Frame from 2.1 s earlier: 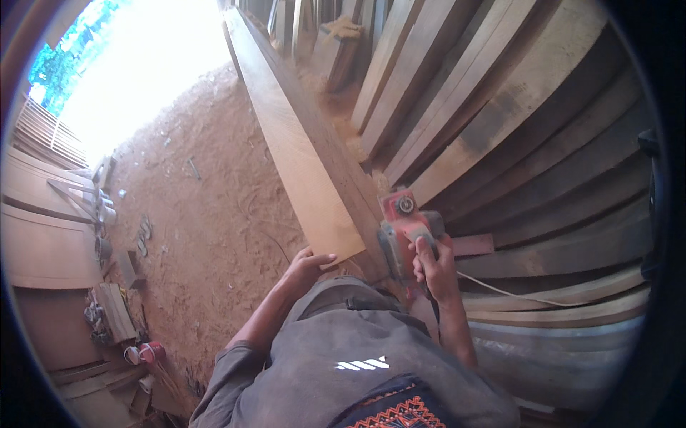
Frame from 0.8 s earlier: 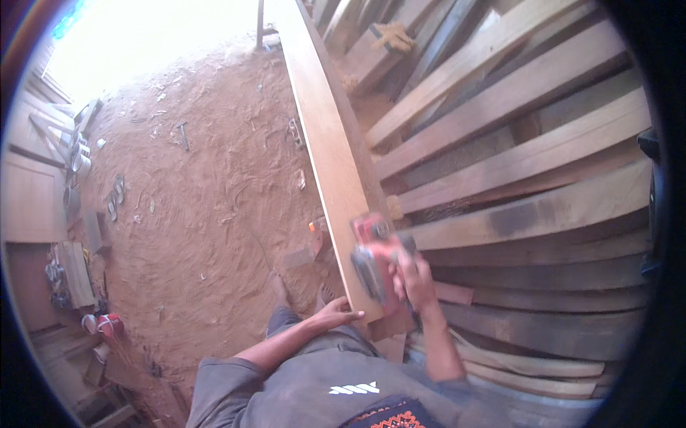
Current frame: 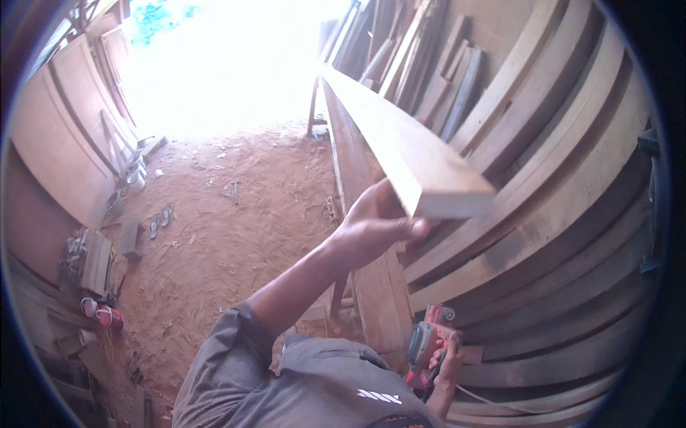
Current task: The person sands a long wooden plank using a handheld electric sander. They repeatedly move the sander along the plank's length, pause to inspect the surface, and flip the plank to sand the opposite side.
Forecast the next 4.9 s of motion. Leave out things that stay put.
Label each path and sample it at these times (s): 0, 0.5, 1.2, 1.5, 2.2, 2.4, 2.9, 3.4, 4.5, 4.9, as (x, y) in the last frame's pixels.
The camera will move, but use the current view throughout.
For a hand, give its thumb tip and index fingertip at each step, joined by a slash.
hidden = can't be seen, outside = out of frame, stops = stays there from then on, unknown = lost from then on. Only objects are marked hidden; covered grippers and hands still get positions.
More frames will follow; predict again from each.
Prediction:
long pale wooden plank: (402, 144) (409, 116) (361, 116) (361, 118) (405, 113) (396, 126) (361, 165) (366, 137) (368, 223) (373, 209)
red and grey electric planer (sander): (431, 342) (430, 340) (428, 339) (428, 339) (429, 338) (429, 339) (429, 337) (426, 334) (446, 332) (413, 246)
orange power cord: (488, 402) (488, 402) (488, 402) (488, 402) (488, 402) (488, 402) (488, 402) (488, 402) (488, 402) (397, 349)
left hand: (421, 232)/(428, 182) (451, 174)/(453, 143) (372, 167)/(390, 140) (372, 169)/(390, 138) (454, 162)/(446, 131) (443, 178)/(428, 154) (418, 256)/(384, 229) (429, 221)/(386, 194) (374, 340)/(362, 325) (369, 363)/(371, 360)
right hand: (457, 333)/(441, 343) (450, 330)/(436, 339) (441, 328)/(433, 338) (442, 328)/(431, 338) (447, 324)/(435, 335) (446, 324)/(435, 335) (442, 324)/(432, 336) (437, 321)/(429, 330) (466, 323)/(454, 331) (453, 241)/(432, 258)

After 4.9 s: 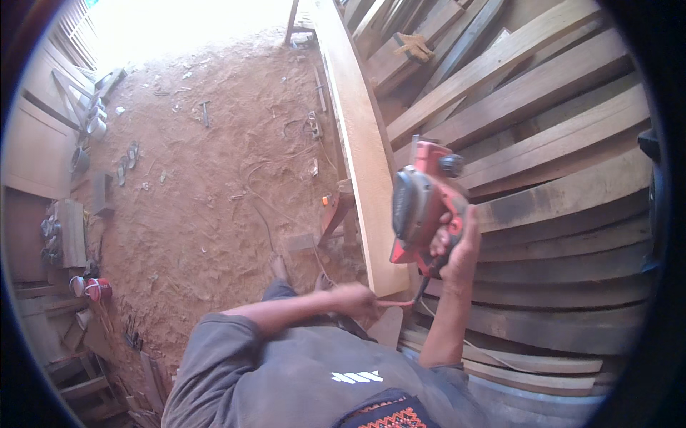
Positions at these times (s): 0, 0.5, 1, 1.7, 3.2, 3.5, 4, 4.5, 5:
red and grey electric planer (sander): (427, 205) (371, 195) (341, 77) (322, 8) (319, 10) (345, 85) (338, 57) (317, 1) outside
orange power cord: (394, 304) (263, 217) (276, 108) (288, 47) (283, 59) (283, 88) (288, 85) (287, 61) (282, 62)
left hand: (366, 317)/(366, 311) (225, 245)/(219, 239) (215, 152)/(212, 151) (239, 86)/(236, 91) (239, 83)/(237, 87) (267, 106)/(267, 107) (260, 99)/(258, 99) (241, 73)/(238, 79) (240, 78)/(237, 82)
right hand: (474, 211)/(446, 222) (393, 190)/(389, 205) (353, 65)/(351, 80) outside/(327, 8) (327, 3)/(324, 13) (357, 81)/(355, 93) (351, 54)/(347, 64) outside/(322, 0) outside

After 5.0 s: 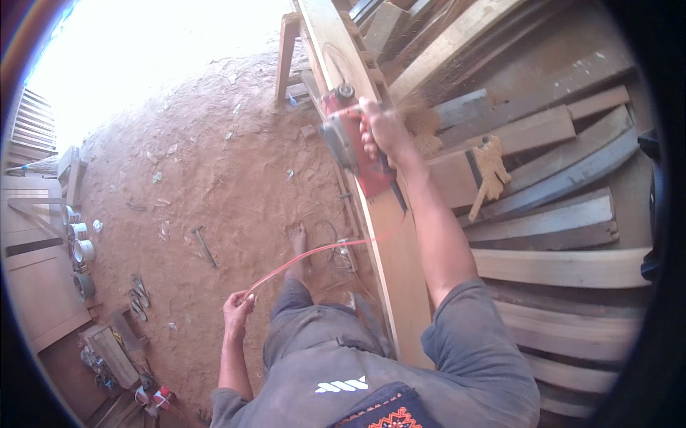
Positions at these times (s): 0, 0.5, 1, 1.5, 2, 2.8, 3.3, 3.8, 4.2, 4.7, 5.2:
long pale wooden plank: (386, 214) (386, 214) (386, 214) (386, 214) (386, 214) (399, 379) (420, 426) hidden hidden hidden hidden
red and grey electric planer (sander): (354, 137) (415, 376) (387, 262) (404, 376) outside outside outside stops
orange power cord: (305, 255) (328, 366) (329, 355) (349, 407) outside outside stops
left hand: (253, 295)/(248, 292) (297, 339)/(293, 328) (276, 375)/(270, 369) (283, 392)/(278, 386) (311, 415)/(309, 406) (396, 418)/(390, 409) outside outside outside outside outside
right hand: (364, 100)/(352, 121) (430, 377)/(423, 389) (402, 235)/(393, 253) (422, 364)/(418, 372) outside outside outside outside outside outside outside

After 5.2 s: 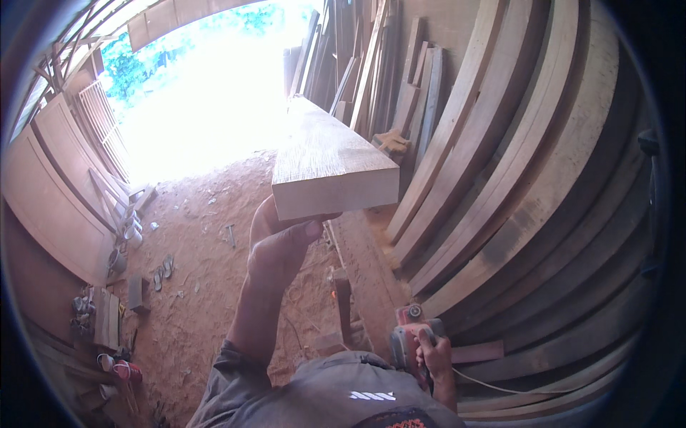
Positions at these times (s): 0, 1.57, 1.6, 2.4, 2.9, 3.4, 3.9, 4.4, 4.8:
long pale wooden plank: (327, 155) (341, 155) (341, 156) (380, 139) (376, 133) (340, 148) (336, 149) (336, 242) (366, 230)
left hand: (313, 227)/(318, 184) (392, 228)/(355, 186) (392, 227)/(355, 186) (451, 197)/(437, 171) (449, 194)/(435, 164) (399, 208)/(381, 162) (386, 211)/(375, 165) (356, 311)/(365, 317) (347, 340)/(340, 340)
right hand: (421, 329)/(416, 341) (413, 325)/(412, 338) (413, 325)/(412, 338) (414, 326)/(414, 339) (413, 327)/(413, 340) (409, 329)/(410, 342) (409, 328)/(409, 341) (427, 339)/(424, 346) (431, 347)/(425, 358)

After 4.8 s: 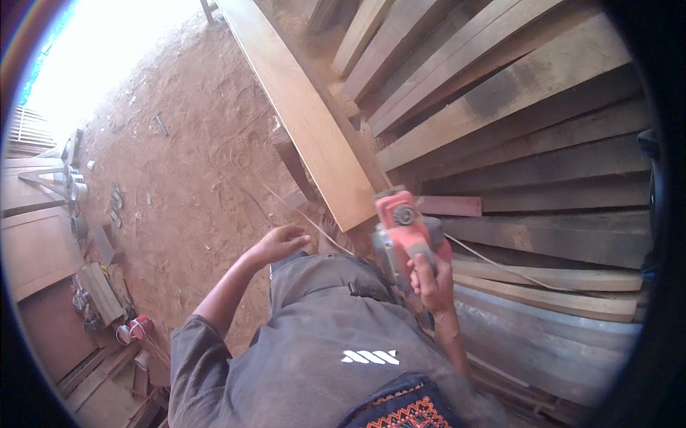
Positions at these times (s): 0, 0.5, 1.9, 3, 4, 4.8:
red and grey electric planer (sander): (407, 239) (295, 117) (225, 3) outside (200, 79) (221, 142)
orange power cord: (316, 227) (316, 227) (265, 150) (281, 215) stops
metal try square: hidden hidden outside outside (333, 5) outside
left hand: (311, 239)/(304, 233) (387, 260)/(390, 235) (189, 137)/(190, 141) (174, 35)/(174, 37) (337, 10)/(338, 18) outside
right hand: (418, 254)/(410, 263) (303, 87)/(308, 113) outside/(228, 2) outside (199, 84)/(193, 86) (231, 152)/(222, 148)

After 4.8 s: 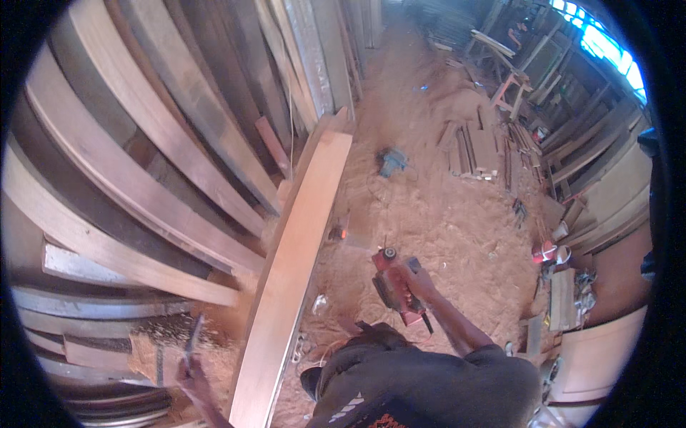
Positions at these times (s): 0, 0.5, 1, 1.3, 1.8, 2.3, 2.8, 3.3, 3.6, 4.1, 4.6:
red and grey electric planer (sander): (398, 284) (441, 306) (467, 282) (467, 257) (457, 200) (416, 139) (343, 114) (341, 109) (338, 101) (338, 114) (312, 184)
metal try square: (193, 342) (277, 325) (363, 272) (366, 245) (337, 156) (302, 186) (309, 146) (328, 129) (330, 129) (317, 175) (361, 196)
left hand: (186, 357)/(189, 359) (262, 351)/(268, 329) (342, 299)/(336, 285) (350, 253)/(343, 259) (353, 169)/(329, 173) (338, 195)/(308, 183) (318, 195)/(312, 198) (357, 171)/(353, 174) (357, 171)/(354, 175) (333, 225)/(330, 231) (384, 229)/(378, 237)
right hand: (399, 264)/(400, 282) (446, 281)/(441, 297) (471, 259)/(465, 274) (467, 240)/(467, 251) (458, 175)/(456, 189) (419, 120)/(421, 133) (346, 105)/(352, 111) (343, 102)/(347, 108) (343, 91)/(338, 103) (338, 101)/(342, 107) (303, 184)/(305, 188)

